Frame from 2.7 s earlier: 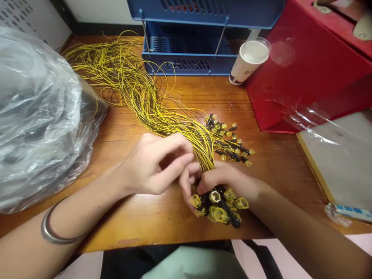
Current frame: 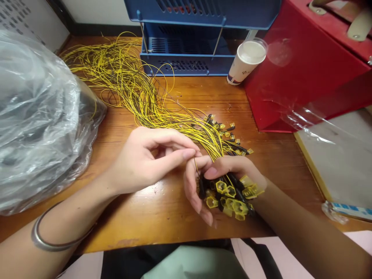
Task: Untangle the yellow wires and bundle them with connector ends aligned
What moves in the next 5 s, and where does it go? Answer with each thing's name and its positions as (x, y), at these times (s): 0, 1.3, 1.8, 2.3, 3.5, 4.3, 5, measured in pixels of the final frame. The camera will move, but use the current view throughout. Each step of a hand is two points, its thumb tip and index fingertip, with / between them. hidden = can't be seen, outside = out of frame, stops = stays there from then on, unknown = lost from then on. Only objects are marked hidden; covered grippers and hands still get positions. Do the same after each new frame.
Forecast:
bundle of yellow wires with connectors: (214, 147) (205, 160) (205, 163) (219, 160) hidden (212, 144) (210, 147)
left hand: (194, 152)/(199, 152) (205, 161)/(214, 163) unknown
right hand: (210, 175)/(200, 194) (199, 196)/(180, 227) (192, 201)/(181, 236) (204, 191)/(197, 235) unknown

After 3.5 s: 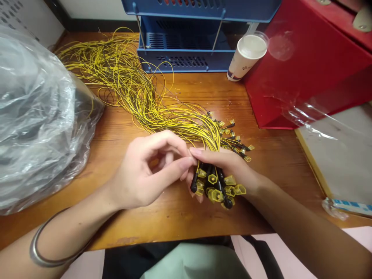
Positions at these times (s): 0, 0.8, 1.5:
left hand: (195, 163)/(191, 163) (196, 186)/(200, 182) (186, 156)/(194, 151)

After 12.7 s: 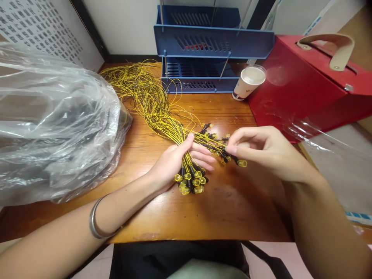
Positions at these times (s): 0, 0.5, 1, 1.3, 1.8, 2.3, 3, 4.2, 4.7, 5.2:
single yellow wire with connector: (232, 157) (200, 162) hidden hidden hidden hidden hidden hidden hidden hidden
single yellow wire with connector: hidden hidden hidden hidden hidden (218, 150) (201, 166) hidden hidden hidden
left hand: (194, 132)/(211, 155) (207, 142)/(215, 159) (194, 132)/(195, 159) (199, 133)/(205, 159) (202, 134)/(219, 148) (195, 132)/(197, 156) (201, 133)/(216, 146) (204, 136)/(218, 145) (192, 131)/(190, 159) (198, 136)/(210, 154)
right hand: (222, 151)/(227, 154) (206, 157)/(206, 166) (222, 156)/(226, 162) (233, 147)/(233, 148) (200, 166)/(199, 170) (222, 153)/(218, 153) (201, 161)/(203, 166) (200, 159)/(200, 166) (221, 149)/(218, 151) (218, 147)/(222, 152)

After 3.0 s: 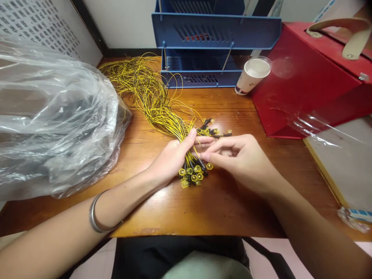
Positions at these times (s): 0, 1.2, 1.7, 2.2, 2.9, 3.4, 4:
bundle of yellow wires with connectors: (181, 134) (183, 135) (176, 132) (180, 135) (183, 136) (184, 138) (182, 142)
single yellow wire with connector: hidden hidden (220, 141) (224, 147) (195, 160) hidden hidden
left hand: (201, 127)/(217, 142) (204, 131)/(219, 141) (192, 127)/(190, 155) (198, 131)/(210, 149) (203, 131)/(218, 139) (206, 138)/(219, 148) (210, 148)/(223, 176)
right hand: (202, 157)/(203, 162) (201, 155)/(200, 162) (222, 145)/(220, 147) (219, 142)/(223, 148) (198, 152)/(198, 157) (197, 158)/(207, 179) (180, 135)/(206, 172)

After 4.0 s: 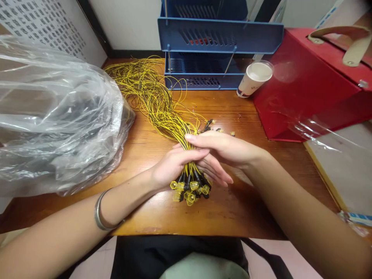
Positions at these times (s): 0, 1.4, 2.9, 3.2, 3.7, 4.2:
left hand: (213, 150)/(225, 177) (204, 140)/(217, 164) (213, 154)/(228, 185) (211, 151)/(216, 183) (211, 149)/(221, 177) (205, 137)/(224, 147)
right hand: (184, 137)/(208, 174) (241, 152)/(241, 155) (199, 136)/(199, 158) (216, 141)/(214, 141) (214, 146)/(214, 148) (212, 147)/(216, 147)

